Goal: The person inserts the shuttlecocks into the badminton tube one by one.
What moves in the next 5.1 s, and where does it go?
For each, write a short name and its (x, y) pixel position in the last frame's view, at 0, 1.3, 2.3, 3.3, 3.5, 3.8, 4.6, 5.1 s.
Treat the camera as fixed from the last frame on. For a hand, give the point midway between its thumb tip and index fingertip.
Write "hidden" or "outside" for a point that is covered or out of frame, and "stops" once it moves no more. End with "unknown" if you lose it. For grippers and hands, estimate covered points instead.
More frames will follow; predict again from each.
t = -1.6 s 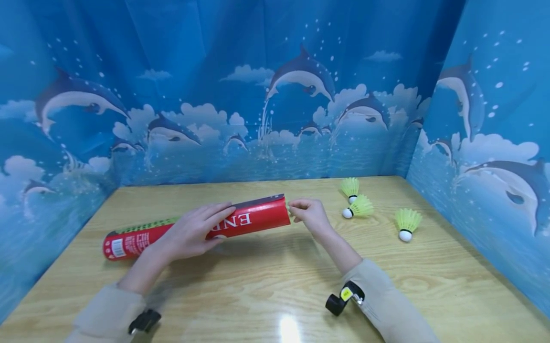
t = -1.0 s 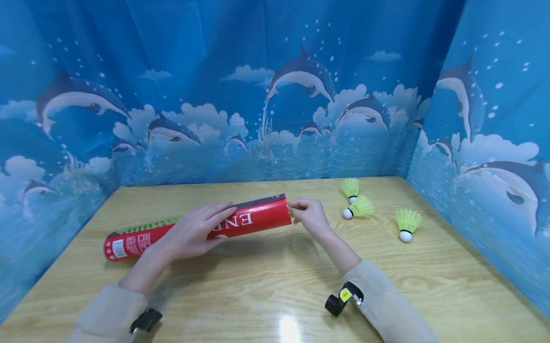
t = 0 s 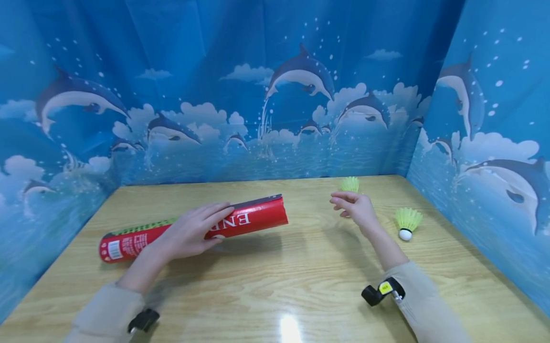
yellow shuttlecock: hidden (358, 207) (343, 204) (303, 204) (297, 206) (293, 206) stops
right hand: (332, 196) (370, 203) (355, 203) (316, 207) (309, 210) (300, 210) (296, 207) (294, 208)

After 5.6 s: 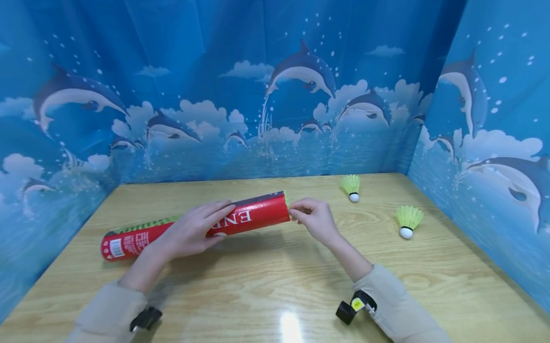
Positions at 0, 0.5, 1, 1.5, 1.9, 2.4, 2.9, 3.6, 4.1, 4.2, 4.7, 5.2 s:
yellow shuttlecock: (408, 220) (408, 220) (408, 220) (408, 220) (408, 220) (408, 220) (408, 220) (407, 221) (407, 224) (406, 225) (387, 213) (362, 201)
right hand: (288, 210) (288, 213) (288, 217) (310, 213) (338, 208) (379, 197) (413, 197) (416, 208) (415, 216) (414, 216) (398, 209) (374, 200)

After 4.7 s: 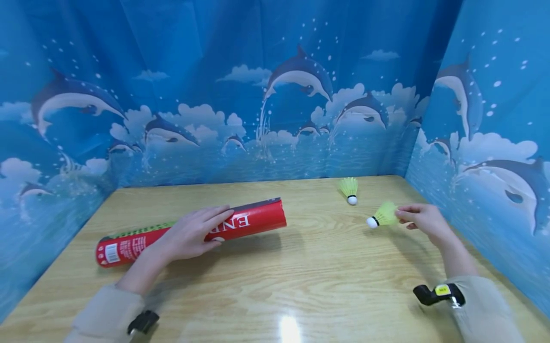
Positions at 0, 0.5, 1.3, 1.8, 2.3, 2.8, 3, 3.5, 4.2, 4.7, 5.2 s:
yellow shuttlecock: (384, 215) (359, 204) (319, 200) (301, 203) (294, 209) (291, 210) (291, 209) (291, 207) (290, 208) hidden hidden
right hand: (395, 211) (371, 202) (334, 202) (315, 206) (303, 214) (296, 215) (296, 213) (295, 211) (291, 214) stops

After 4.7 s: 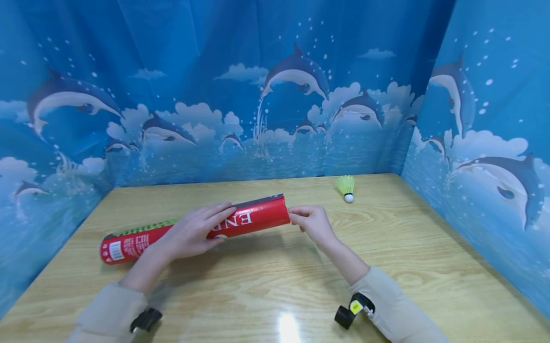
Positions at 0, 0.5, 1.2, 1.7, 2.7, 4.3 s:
right hand: (287, 213) (287, 215) (324, 196) (350, 181) (352, 174) (355, 188)

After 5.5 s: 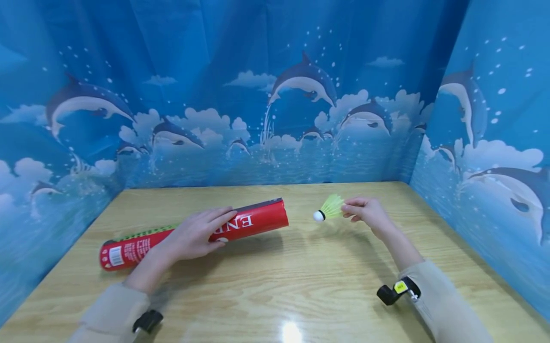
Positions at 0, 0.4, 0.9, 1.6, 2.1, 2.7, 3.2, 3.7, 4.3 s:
yellow shuttlecock: (330, 208) (322, 210) (306, 208) (299, 214) (296, 213) hidden hidden hidden hidden
right hand: (343, 207) (336, 210) (318, 209) (303, 217) (299, 216) (292, 220) (292, 223) (294, 222) (297, 220)

